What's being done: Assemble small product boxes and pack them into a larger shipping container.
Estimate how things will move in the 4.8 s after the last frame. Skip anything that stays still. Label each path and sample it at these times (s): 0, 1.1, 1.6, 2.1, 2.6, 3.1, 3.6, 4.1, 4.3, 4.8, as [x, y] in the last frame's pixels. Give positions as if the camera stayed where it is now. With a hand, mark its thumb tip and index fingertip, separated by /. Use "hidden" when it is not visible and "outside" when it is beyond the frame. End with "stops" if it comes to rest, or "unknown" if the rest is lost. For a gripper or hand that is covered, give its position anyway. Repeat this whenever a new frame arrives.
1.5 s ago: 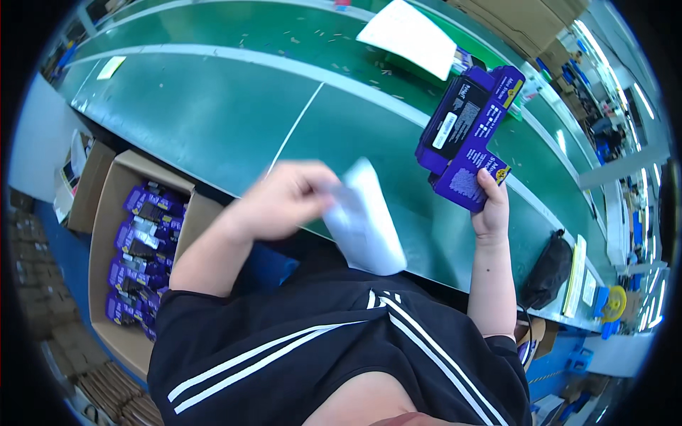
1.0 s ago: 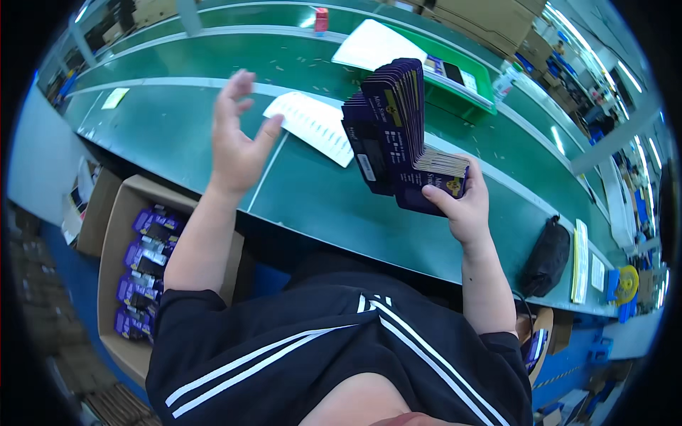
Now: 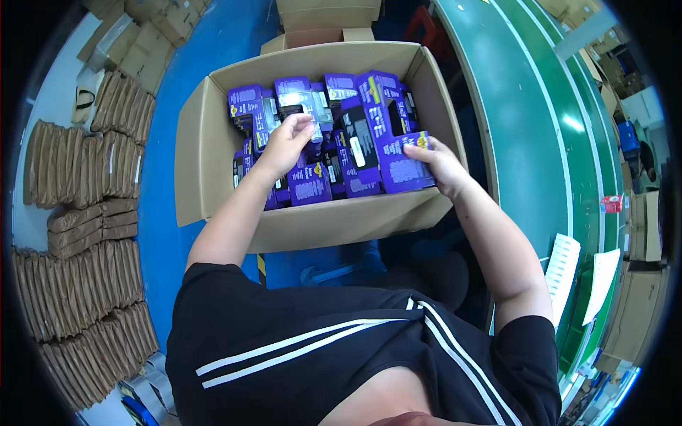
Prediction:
stack of flat purple cartons: [384, 141] [361, 168] [362, 168] [362, 173] [358, 174] [357, 174] [357, 172] [353, 176] stops
left hand: [312, 127]/[313, 116] [312, 185]/[313, 169] [326, 115]/[318, 93] unknown
right hand: [406, 146]/[408, 145] [374, 167]/[381, 168] [373, 171]/[381, 172] [372, 173]/[381, 175] [371, 184]/[386, 177] [374, 186]/[388, 176] [373, 186]/[386, 181] [371, 189]/[383, 190] [370, 188]/[382, 191] [372, 183]/[383, 189]

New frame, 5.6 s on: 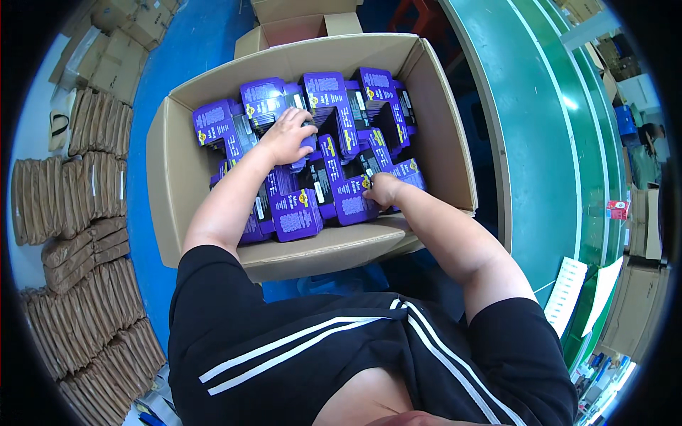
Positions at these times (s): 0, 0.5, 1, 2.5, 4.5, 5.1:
stack of flat purple cartons: [341, 186] [350, 194] [347, 196] [347, 202] hidden hidden
left hand: [308, 147]/[313, 130] [349, 176]/[352, 164] [371, 197]/[359, 182] [408, 194]/[397, 172] [486, 377]/[489, 384] [476, 377]/[484, 384]
right hand: [367, 199]/[374, 197] [374, 190]/[387, 182] [473, 299]/[471, 269] [480, 344]/[496, 329] [415, 408]/[408, 403] outside

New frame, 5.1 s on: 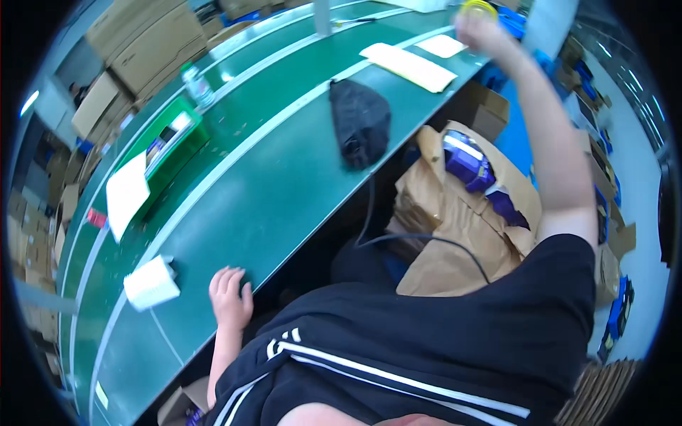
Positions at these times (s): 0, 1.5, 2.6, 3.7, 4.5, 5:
stack of flat purple cartons: [467, 160] [462, 156] [462, 211] [344, 105] [221, 214] [216, 208]
white paper band: [464, 147] [456, 147] [461, 216] [377, 145] [247, 231] hidden
black drawstring pouch: [360, 122] [360, 122] [360, 122] [360, 122] [363, 100] [371, 110]
left hand: [245, 291]/[241, 276] [229, 297]/[226, 281] [232, 292]/[228, 276] [253, 238]/[241, 206] [223, 244]/[194, 208] [226, 239]/[194, 206]
right hand: [442, 26]/[448, 34] [464, 156]/[469, 156] [472, 221]/[472, 223] [430, 137]/[410, 93] [369, 130]/[365, 117] [234, 245]/[228, 244]

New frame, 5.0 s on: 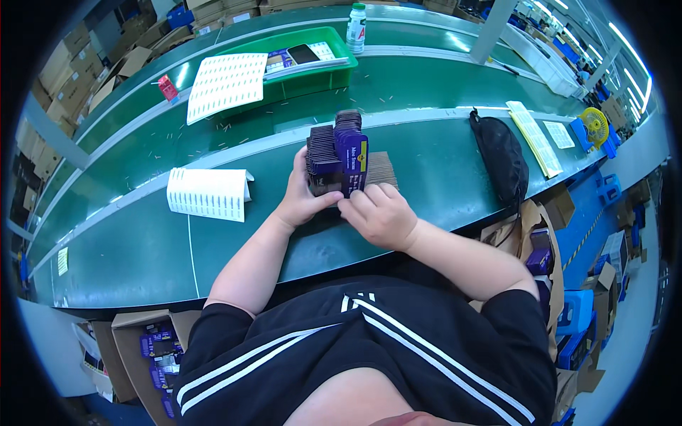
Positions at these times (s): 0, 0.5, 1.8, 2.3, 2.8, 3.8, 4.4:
stack of flat purple cartons: [346, 162] [346, 163] [319, 170] [316, 156] [287, 167] [311, 169] [314, 143]
stack of flat purple cartons: [540, 253] [540, 253] [540, 253] [538, 253] [536, 252] [524, 268] [516, 283]
white paper band: hidden hidden hidden hidden hidden [532, 255] [521, 270]
left hand: [341, 197]/[318, 143] [339, 194]/[315, 146] [291, 149]/[301, 153] [303, 127]/[306, 134] [280, 136]/[284, 143] [318, 143]/[313, 150] [323, 125]/[330, 124]
right hand: [355, 210]/[351, 207] [349, 205]/[351, 200] [482, 157]/[483, 156] [569, 86]/[565, 82] [546, 251]/[546, 252] [534, 259]/[535, 261] [530, 280]/[522, 284]

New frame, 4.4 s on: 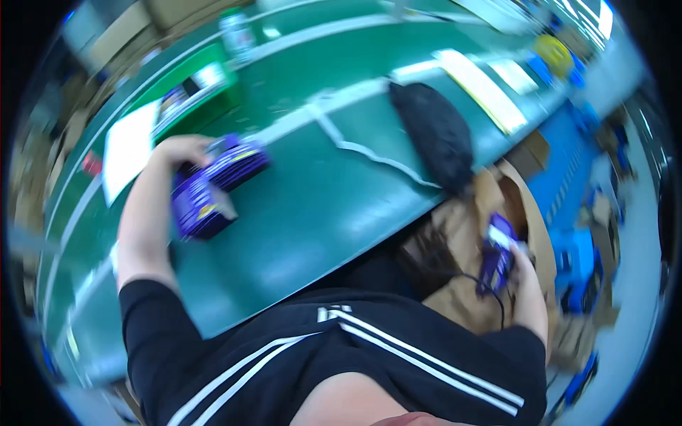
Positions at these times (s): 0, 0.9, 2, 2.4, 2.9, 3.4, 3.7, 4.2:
stack of flat purple cartons: [497, 253] [547, 243] [260, 200] [256, 231] [255, 231] [153, 262] [155, 288] [245, 265]
white paper band: [500, 237] [552, 222] [272, 252] [263, 272] [251, 306] [235, 353] [309, 169] [367, 101]
left hand: [211, 166]/[228, 155] [208, 151]/[213, 136] [222, 284]/[205, 204] [269, 272]/[208, 211] [261, 274]/[202, 231] [97, 306]/[97, 258] [93, 312]/[94, 264] [234, 248]/[250, 224]
right hand: [511, 248]/[504, 253] [569, 227]/[563, 219] [260, 271]/[252, 261] [276, 316]/[267, 313] [273, 275]/[269, 271] [284, 347]/[273, 351] [341, 169]/[338, 151] [381, 136]/[385, 122]

